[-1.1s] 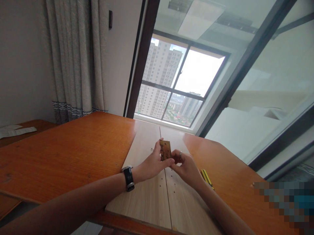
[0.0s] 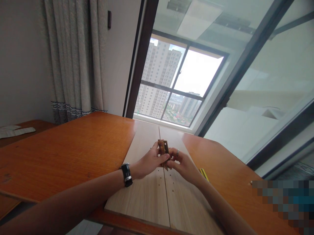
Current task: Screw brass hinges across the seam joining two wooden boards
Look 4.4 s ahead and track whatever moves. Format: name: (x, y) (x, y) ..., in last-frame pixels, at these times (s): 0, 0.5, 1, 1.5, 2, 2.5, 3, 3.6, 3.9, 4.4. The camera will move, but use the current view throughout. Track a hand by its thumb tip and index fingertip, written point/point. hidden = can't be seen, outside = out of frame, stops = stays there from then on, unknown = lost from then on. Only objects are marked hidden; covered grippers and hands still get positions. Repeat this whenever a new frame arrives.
left hand: (173, 155)/(168, 147) (172, 155)/(169, 147) (169, 154)/(168, 147) (169, 148)/(171, 153) (167, 147)/(171, 152) (166, 145)/(170, 151) (164, 144)/(169, 150) (162, 143)/(168, 149) stops
right hand: (164, 162)/(163, 159) (166, 156)/(164, 159) (167, 157)/(166, 159) (166, 158)/(166, 161) (166, 158)/(167, 162) stops

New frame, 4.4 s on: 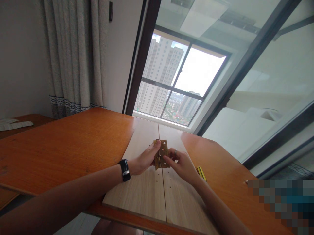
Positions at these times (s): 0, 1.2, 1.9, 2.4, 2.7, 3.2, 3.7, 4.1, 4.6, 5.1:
right hand: (163, 157)/(165, 161) (162, 159)/(165, 163) (161, 160)/(165, 164) (160, 161)/(161, 162) (160, 161)/(159, 161) (160, 163)/(160, 161) (159, 166)/(159, 161) (159, 162)/(161, 162) (159, 165)/(160, 161) (159, 162)/(161, 161)

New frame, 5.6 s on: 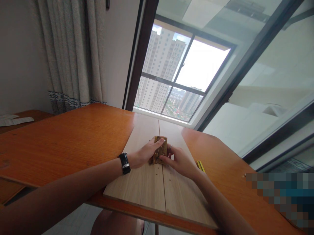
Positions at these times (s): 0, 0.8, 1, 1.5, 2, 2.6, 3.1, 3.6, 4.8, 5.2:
brass hinge: (160, 151) (160, 151) (160, 151) (160, 151) (159, 151) (160, 150) (159, 151) (160, 151) (160, 151) (165, 144)
left hand: (167, 138)/(166, 143) (167, 139)/(166, 143) (167, 139)/(166, 143) (166, 137)/(167, 144) (166, 137)/(167, 146) (166, 138)/(167, 146) (167, 138)/(167, 146) (169, 144)/(168, 147) (163, 135)/(171, 141) (167, 139)/(169, 140)
right hand: (160, 157)/(162, 156) (159, 156)/(161, 155) (159, 156)/(161, 155) (159, 156)/(161, 156) (159, 157)/(162, 157) (159, 157)/(162, 158) (159, 158)/(162, 158) (159, 157)/(163, 158) (162, 155)/(159, 156) (169, 146)/(164, 147)

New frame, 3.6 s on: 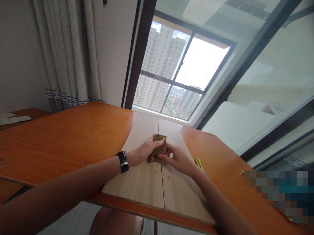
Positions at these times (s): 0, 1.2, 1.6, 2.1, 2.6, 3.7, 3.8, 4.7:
brass hinge: (158, 149) (159, 149) (164, 142) (165, 144) (162, 156) (167, 143) (166, 144) (166, 161)
left hand: (167, 142)/(167, 145) (162, 133)/(169, 140) (166, 137)/(168, 138) (163, 146)/(165, 146) (153, 154)/(169, 148) (161, 155)/(170, 147) (166, 152)/(169, 149) (160, 153)/(166, 144)
right hand: (158, 155)/(162, 156) (161, 153)/(157, 154) (167, 145)/(162, 145) (167, 146)/(164, 148) (165, 153)/(164, 156) (170, 143)/(172, 146) (170, 142)/(170, 146) (166, 154)/(162, 145)

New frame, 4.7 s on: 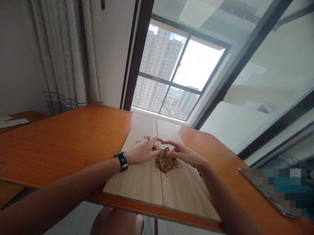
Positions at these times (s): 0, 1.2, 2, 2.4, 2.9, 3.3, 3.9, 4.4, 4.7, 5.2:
brass hinge: (164, 160) (163, 160) (164, 161) (163, 161) (163, 163) (162, 166) stops
left hand: (159, 153)/(164, 144) (169, 163)/(171, 149) (167, 161)/(171, 148) (158, 157)/(164, 154) (155, 154)/(162, 152) (154, 155)/(162, 154) (158, 156)/(164, 155) (157, 156)/(165, 152) (155, 153)/(163, 149) (152, 152)/(161, 149)
right hand: (165, 154)/(160, 145) (162, 153)/(158, 140) (164, 153)/(161, 141) (166, 156)/(162, 145) (163, 158)/(163, 154) (164, 162)/(164, 156) stops

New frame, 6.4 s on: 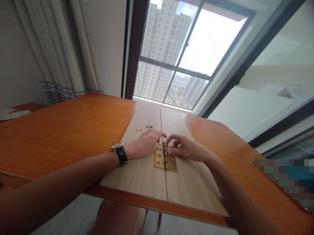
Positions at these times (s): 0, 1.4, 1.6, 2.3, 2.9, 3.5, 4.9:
yellow-handled screwdriver: hidden (202, 130) (193, 126) (195, 130) (191, 133) (191, 134) (177, 120)
small metal screw: (139, 130) hidden (156, 137) (150, 135) (162, 146) (162, 146) (161, 143)
left hand: (155, 143)/(166, 140) (157, 133)/(159, 137) (155, 134)/(157, 138) (149, 137)/(154, 138) (160, 144)/(161, 146) (162, 144)/(161, 148) (163, 145)/(163, 147)
right hand: (167, 153)/(167, 146) (202, 114)/(198, 113) (201, 112)/(198, 111) (204, 116)/(200, 115) (198, 118)/(195, 117) (198, 118)/(194, 117) (187, 107)/(187, 101)

